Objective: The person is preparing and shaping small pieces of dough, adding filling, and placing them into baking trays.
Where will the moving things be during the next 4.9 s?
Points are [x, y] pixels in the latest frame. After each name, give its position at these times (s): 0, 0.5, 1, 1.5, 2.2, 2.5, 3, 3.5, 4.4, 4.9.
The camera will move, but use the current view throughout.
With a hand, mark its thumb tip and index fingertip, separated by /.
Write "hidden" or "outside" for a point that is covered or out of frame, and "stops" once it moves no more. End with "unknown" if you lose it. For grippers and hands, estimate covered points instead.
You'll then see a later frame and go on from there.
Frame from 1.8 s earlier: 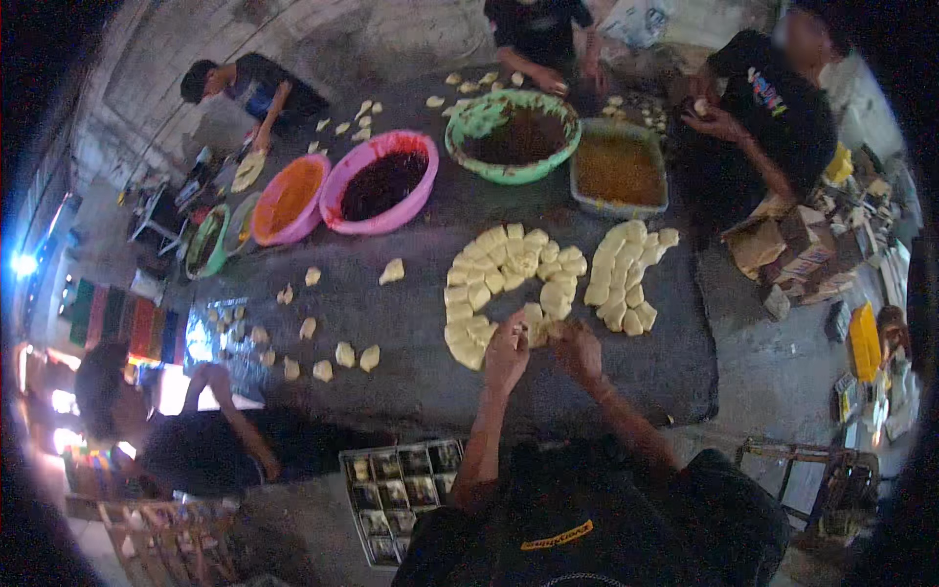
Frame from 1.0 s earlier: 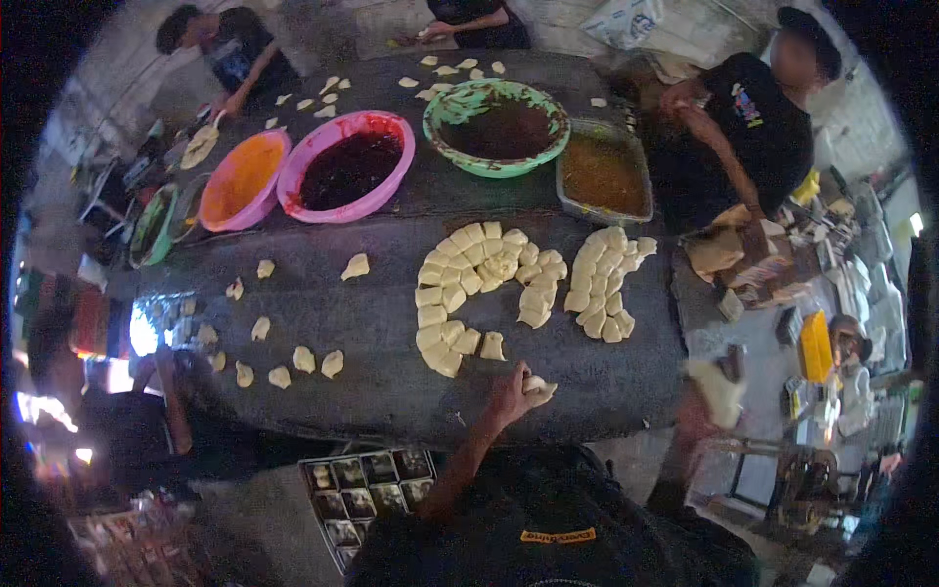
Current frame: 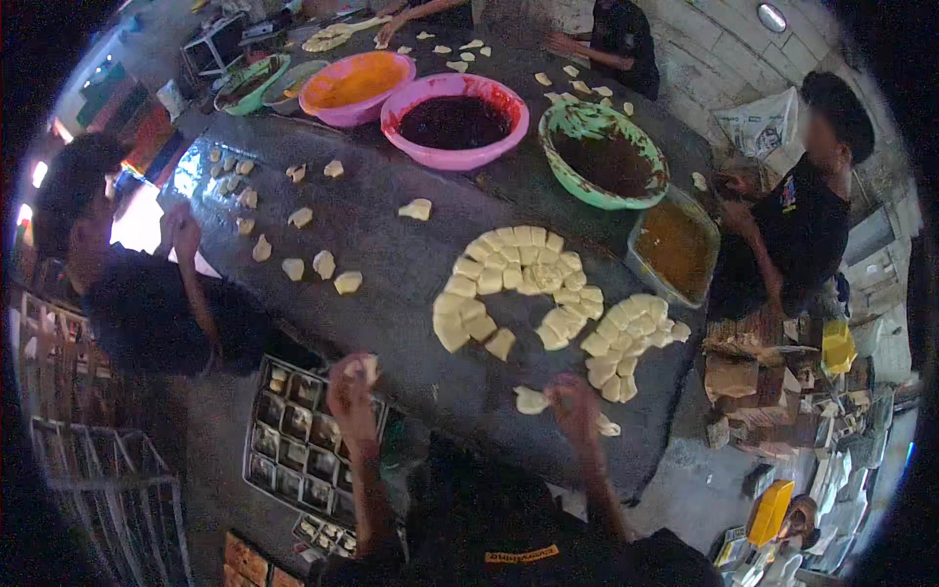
small rounded dough piece: [364, 370] [418, 323] stops
pale dough piece: [543, 276] [555, 274] [649, 277] [788, 391] [568, 375] [569, 376] [558, 395] [645, 459] [566, 225] [571, 163]
left hand: [359, 371]/[360, 362] [416, 340]/[416, 314] [417, 361]/[416, 333] [512, 408]/[516, 399] [450, 381]/[459, 366] [472, 375]/[482, 351] [549, 394]/[546, 373] [633, 449]/[637, 423] [496, 422]/[490, 373] [338, 357]/[349, 346]
right hand: [552, 391]/[559, 383] [556, 277]/[564, 278] [661, 272]/[666, 257] [777, 406]/[783, 369] [563, 390]/[575, 370] [559, 395]/[572, 366] [555, 408]/[558, 382] [650, 456]/[661, 435] [589, 236]/[582, 231] [577, 158]/[585, 174]

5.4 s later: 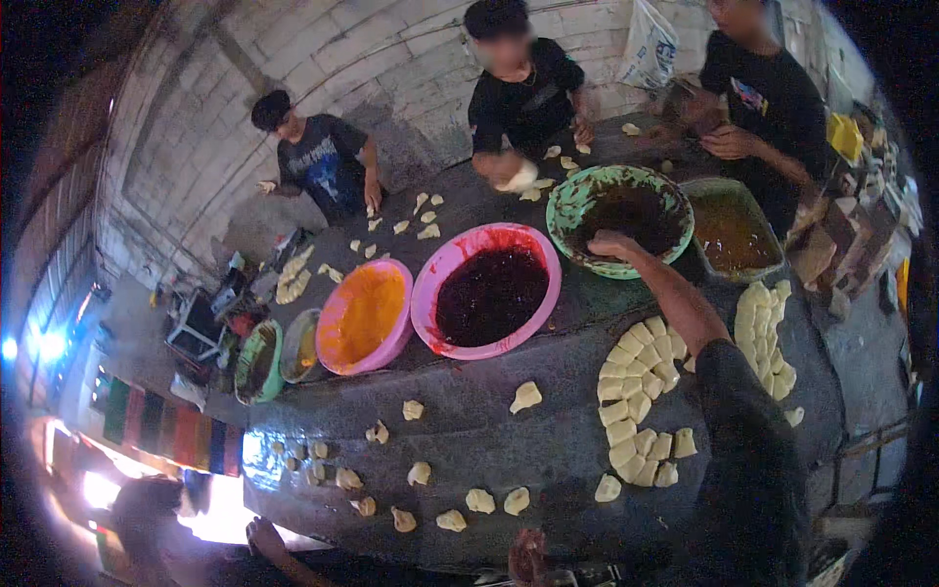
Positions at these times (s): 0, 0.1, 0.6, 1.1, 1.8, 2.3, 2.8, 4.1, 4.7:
pale dough piece: [710, 451] [710, 451] [710, 451] [710, 451] [710, 451] [710, 451] [710, 451] [707, 454] [760, 482]
pale dough piece: [593, 245] [549, 263] [641, 443] [754, 431] [642, 482] [676, 482] [737, 499] [681, 505] [681, 505]
left hand: [503, 541]/[490, 522] [488, 540]/[472, 521] [622, 476]/[619, 461] [746, 453]/[732, 446] [644, 493]/[635, 484] [670, 489]/[664, 475] [742, 500]/[724, 478] [683, 512]/[669, 491] [755, 490]/[740, 479]
right hand: [579, 252]/[575, 248] [549, 266]/[550, 270] [651, 435]/[635, 421] [767, 415]/[759, 429] [694, 477]/[656, 478] [694, 485]/[686, 492] [741, 479]/[723, 468] [704, 473]/[701, 452] [767, 474]/[760, 454]

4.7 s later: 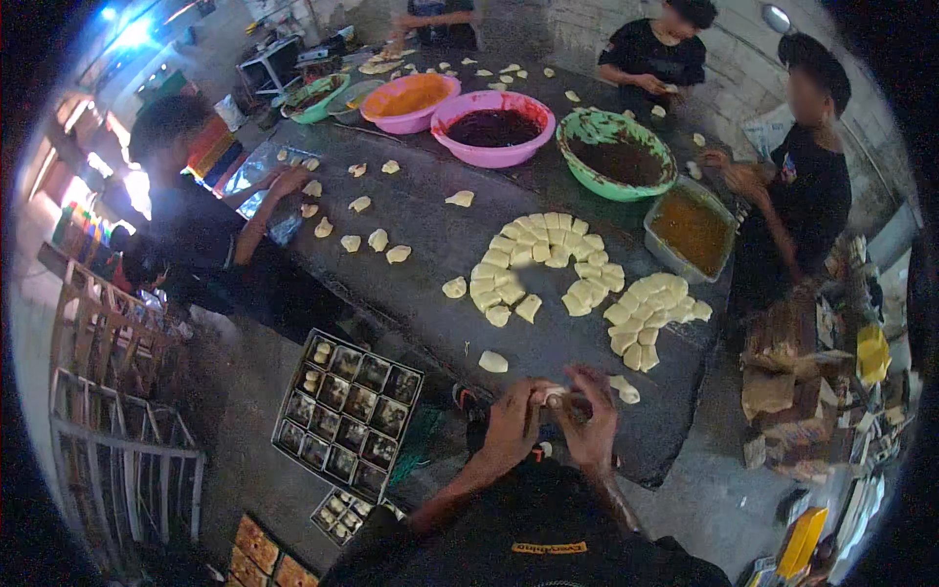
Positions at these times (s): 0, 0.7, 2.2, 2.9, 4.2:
pale dough piece: [553, 398] [479, 282] [495, 309] [576, 331] [519, 347]
left hand: [546, 406]/[544, 380] [493, 309]/[490, 293] [473, 318]/[482, 314] [564, 344]/[559, 333] [512, 370]/[518, 346]
right hand: [562, 394]/[573, 371] [490, 236]/[484, 251] [516, 296]/[504, 290] [573, 361]/[575, 336] [525, 335]/[530, 317]

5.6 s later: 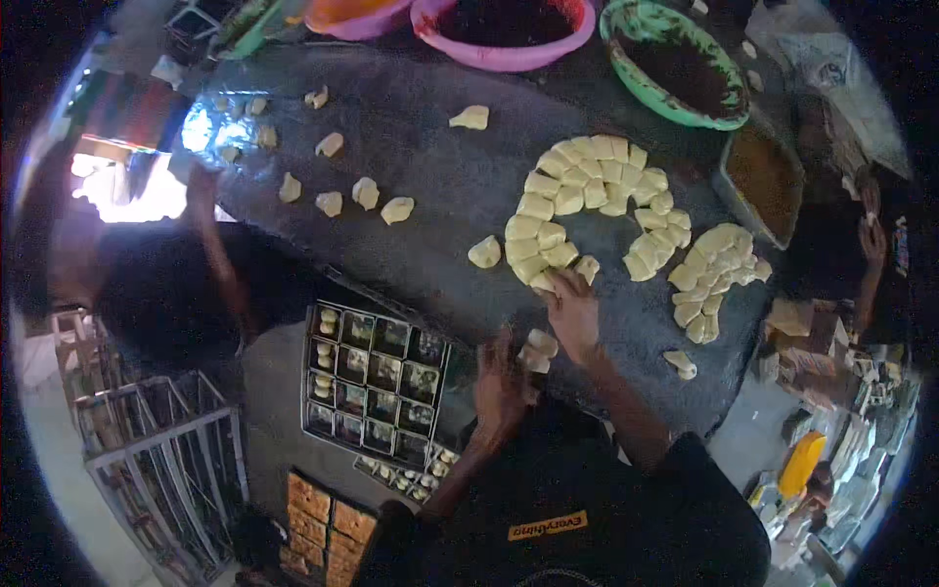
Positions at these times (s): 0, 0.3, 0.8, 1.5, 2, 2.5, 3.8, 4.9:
pale dough piece: [544, 282] [551, 376] [634, 465] [644, 78] [637, 74] [631, 274] [556, 278] [616, 398]
left hand: [520, 354]/[512, 331] [538, 382]/[527, 364] [660, 461]/[663, 412] [376, 307]/[384, 291] [401, 240]/[408, 218] [552, 329]/[551, 298] [543, 284]/[548, 261] [540, 420]/[520, 381]
right hand: [549, 294]/[556, 273] [554, 386]/[551, 362] [639, 461]/[639, 435] [642, 69]/[646, 89] [640, 67]/[644, 79] [656, 246]/[640, 245] [583, 336]/[556, 306] [610, 399]/[617, 381]

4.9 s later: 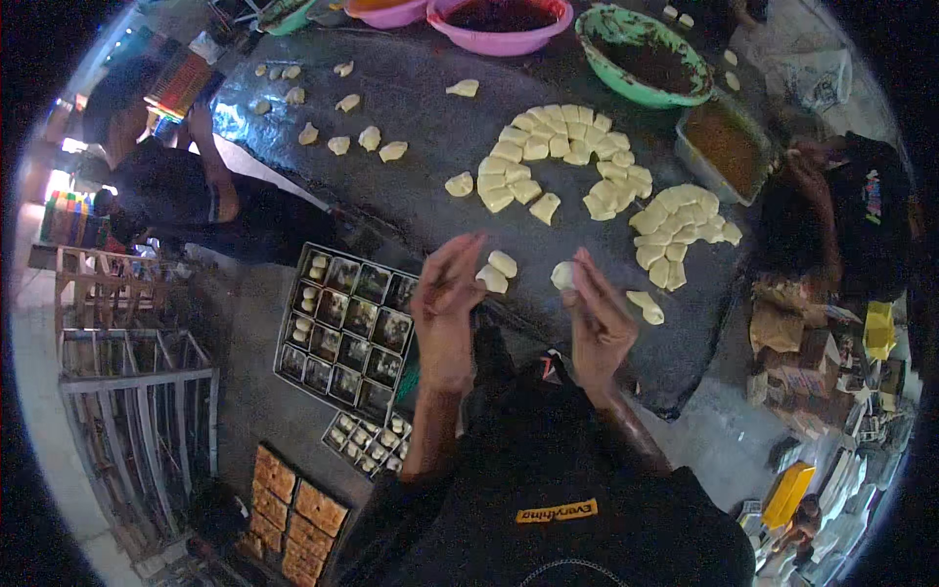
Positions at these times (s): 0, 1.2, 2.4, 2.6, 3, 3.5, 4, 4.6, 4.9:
pale dough piece: [565, 276] [525, 290] stops
pale dough piece: [544, 208] [509, 251] [714, 161] [711, 164] [713, 159] [633, 272] [606, 217] [485, 153] [520, 201]
left hand: [486, 281]/[470, 240] [487, 255]/[482, 240] [414, 231]/[410, 218] [377, 210]/[378, 202] [432, 216]/[438, 211] [605, 262]/[603, 263] [582, 227]/[580, 213] [486, 166]/[490, 162] [499, 233]/[512, 220]
right hand: [564, 294]/[569, 268] [517, 261]/[522, 239] [711, 150]/[718, 172] [707, 146]/[715, 172] [710, 147]/[711, 166] [657, 252]/[635, 251] [606, 246]/[601, 231] [522, 223]/[495, 170] [534, 246]/[514, 221]

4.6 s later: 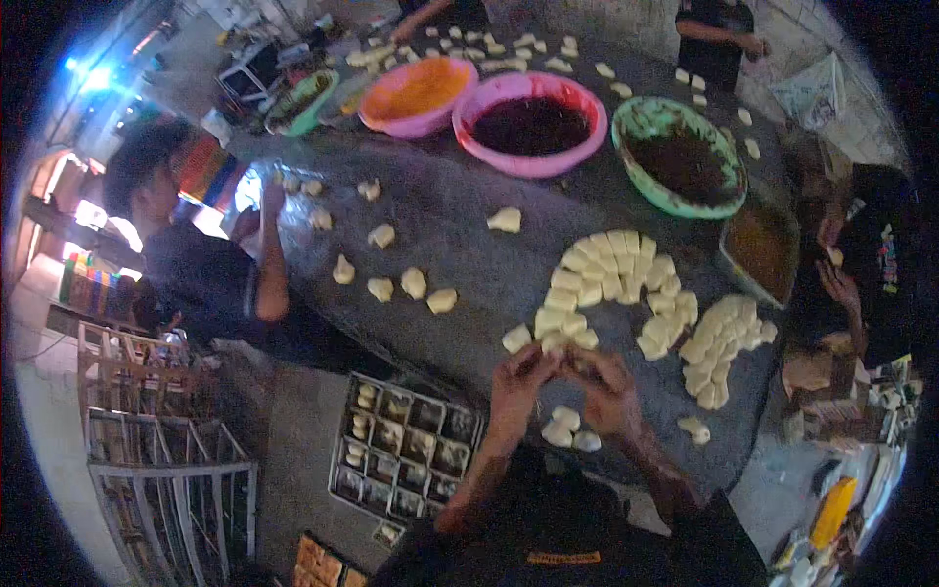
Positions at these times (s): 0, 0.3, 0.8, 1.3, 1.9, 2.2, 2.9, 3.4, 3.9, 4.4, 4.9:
pale dough piece: [555, 346] [589, 391] [642, 485] [623, 419] [565, 423] [592, 425] stops
pale dough piece: hidden hidden [582, 341] [582, 341] [582, 341] [582, 341] [656, 408] [621, 374] [633, 382] [639, 422] [681, 503]
left hand: [554, 356]/[555, 344] [564, 405]/[574, 388] [647, 490]/[639, 459] [538, 444]/[534, 417] [557, 433]/[562, 406] [578, 431]/[586, 403] [598, 450]/[594, 429] [552, 450]/[548, 431] [505, 395]/[506, 380] [617, 418]/[613, 383] [706, 484]/[709, 444]
right hand: [588, 401]/[565, 362] [602, 430]/[588, 420] [641, 466]/[646, 447] [629, 426]/[639, 407] [587, 451]/[584, 424] [598, 383]/[610, 356] [660, 412]/[665, 405] [593, 368]/[623, 351] [623, 384]/[635, 376] [626, 433]/[635, 406] [702, 477]/[680, 479]

